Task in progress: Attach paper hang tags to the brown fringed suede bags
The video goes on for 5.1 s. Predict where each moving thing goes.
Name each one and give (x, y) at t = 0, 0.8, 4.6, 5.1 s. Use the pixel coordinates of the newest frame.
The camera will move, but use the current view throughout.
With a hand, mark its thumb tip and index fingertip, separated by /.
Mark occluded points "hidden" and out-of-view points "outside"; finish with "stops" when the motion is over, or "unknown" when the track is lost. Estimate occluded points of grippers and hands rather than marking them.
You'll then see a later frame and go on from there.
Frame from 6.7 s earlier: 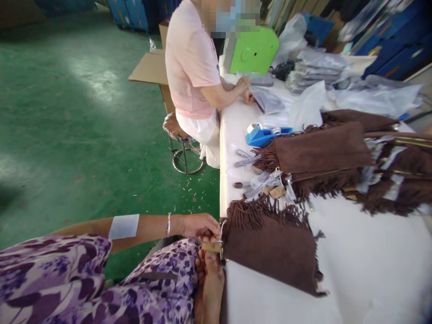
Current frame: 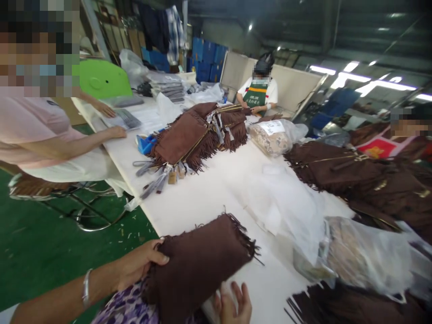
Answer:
brown fringed suede bag: (199, 265) (199, 214) (202, 200) (202, 200)
left hand: (168, 264)/(180, 244) (176, 219)/(180, 214) unknown
right hand: (227, 286)/(243, 285) (200, 214)/(203, 202) outside outside

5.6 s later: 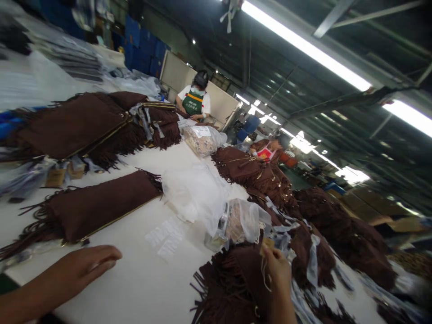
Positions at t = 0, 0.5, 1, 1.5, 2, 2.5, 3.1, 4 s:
brown paper hang tag: (233, 244) (180, 233) (126, 269) (69, 262) (79, 249) (88, 238) (66, 243) (70, 243)
left hand: (118, 253)/(126, 251) (151, 255)/(162, 261) (69, 289)/(65, 296) (40, 274)/(27, 291) (43, 243)/(43, 243) outside outside outside/(1, 286)

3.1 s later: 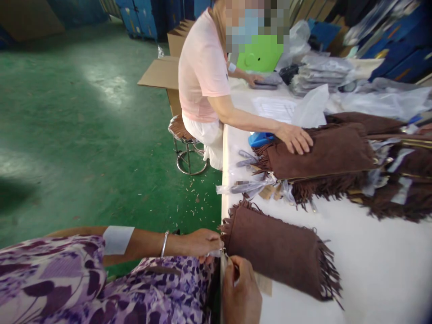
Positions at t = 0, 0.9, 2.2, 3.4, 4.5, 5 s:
brown paper hang tag: (264, 285) (262, 282) hidden hidden (231, 258) hidden
left hand: (228, 246)/(221, 254) (225, 253)/(221, 253) (231, 218)/(227, 227) (228, 242)/(226, 241) (222, 253)/(234, 252) (224, 261)/(235, 262)
right hand: (231, 263)/(231, 261) (226, 257)/(224, 256) (230, 241)/(227, 242) (237, 247)/(232, 245) unknown

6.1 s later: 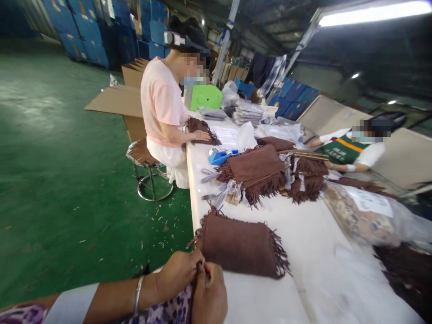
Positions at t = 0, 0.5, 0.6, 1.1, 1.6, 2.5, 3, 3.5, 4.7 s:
brown fringed suede bag: (240, 246) (240, 246) (240, 246) (242, 245) (244, 244) (246, 169) (255, 160) stops
brown fringed suede bag: hidden hidden hidden hidden hidden hidden outside hidden (256, 268)
left hand: (198, 265)/(203, 266) (198, 250)/(198, 251) (190, 245)/(191, 249) (188, 224)/(196, 221) (216, 218)/(219, 212) (259, 187)/(261, 166) unknown
right hand: (206, 265)/(202, 268) (211, 272)/(207, 279) (213, 275)/(211, 281) unknown

